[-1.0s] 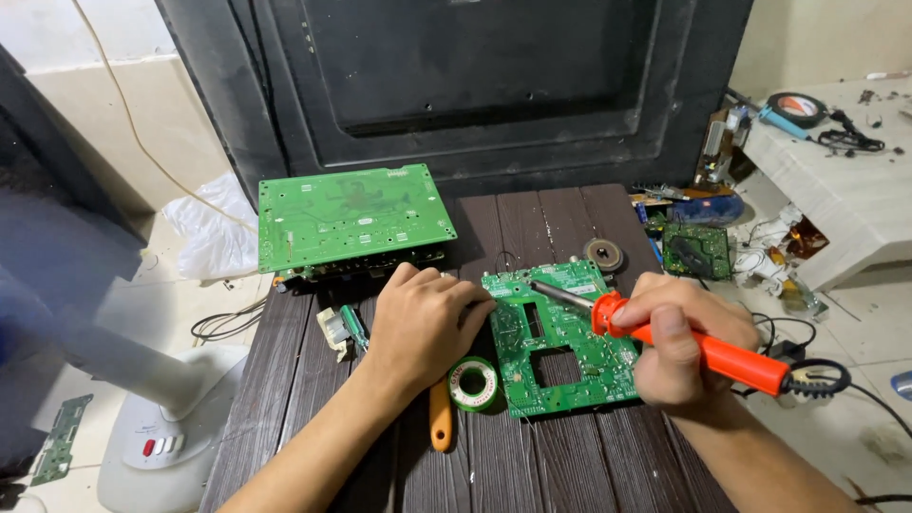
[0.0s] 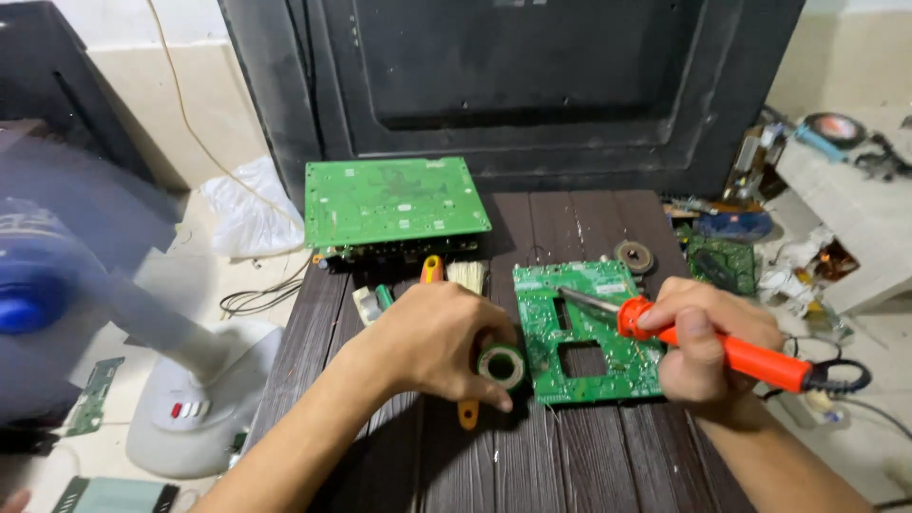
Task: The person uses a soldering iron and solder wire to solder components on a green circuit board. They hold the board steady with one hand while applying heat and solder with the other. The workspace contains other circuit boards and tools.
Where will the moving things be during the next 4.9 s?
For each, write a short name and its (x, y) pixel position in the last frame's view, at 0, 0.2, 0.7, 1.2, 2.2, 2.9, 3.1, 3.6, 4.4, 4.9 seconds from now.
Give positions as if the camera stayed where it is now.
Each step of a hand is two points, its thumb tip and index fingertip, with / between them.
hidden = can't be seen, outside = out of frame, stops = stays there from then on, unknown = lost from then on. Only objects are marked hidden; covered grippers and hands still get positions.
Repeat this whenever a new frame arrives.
orange soldering iron: (691, 341) (683, 336) (697, 329) (672, 345) (659, 351) (661, 346) (660, 345) (659, 348) (660, 341) (671, 338)
green solder wire spool: (500, 366) (499, 349) (489, 275) (492, 263) (495, 270) (500, 278) (502, 279) (506, 281) (505, 288) (484, 330)
left hand: (514, 414)/(503, 354) (499, 380)/(501, 334) (493, 290)/(489, 266) (502, 277)/(497, 261) (502, 283)/(500, 269) (505, 288)/(505, 277) (508, 293)/(506, 280) (511, 295)/(511, 285) (513, 299)/(510, 287) (508, 318)/(486, 316)
right hand: (691, 314)/(648, 325) (684, 312)/(644, 322) (705, 303)/(660, 315) (672, 318)/(632, 330) (657, 325)/(622, 341) (659, 321)/(626, 337) (659, 324)/(625, 335) (659, 326)/(627, 339) (665, 319)/(633, 328) (678, 314)/(645, 326)

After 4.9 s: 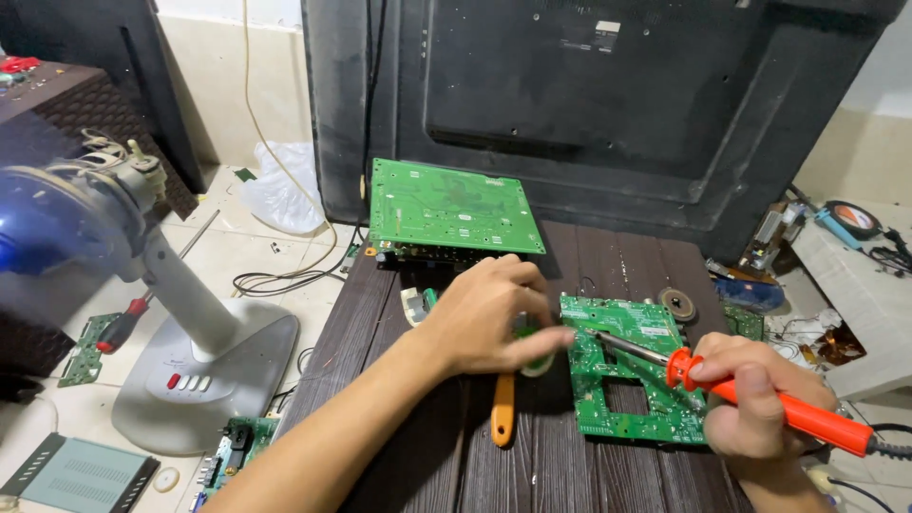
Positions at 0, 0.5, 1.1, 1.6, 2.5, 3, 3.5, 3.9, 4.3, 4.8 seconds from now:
left hand: (574, 342)/(540, 337) (563, 321)/(550, 317) (567, 322)/(556, 320) stops
right hand: (746, 365)/(702, 373) (739, 363)/(696, 375) (735, 362)/(694, 373) (734, 364)/(695, 375) (731, 363)/(692, 373) (732, 365)/(691, 374) (734, 365)/(695, 374) (734, 360)/(695, 374) stops

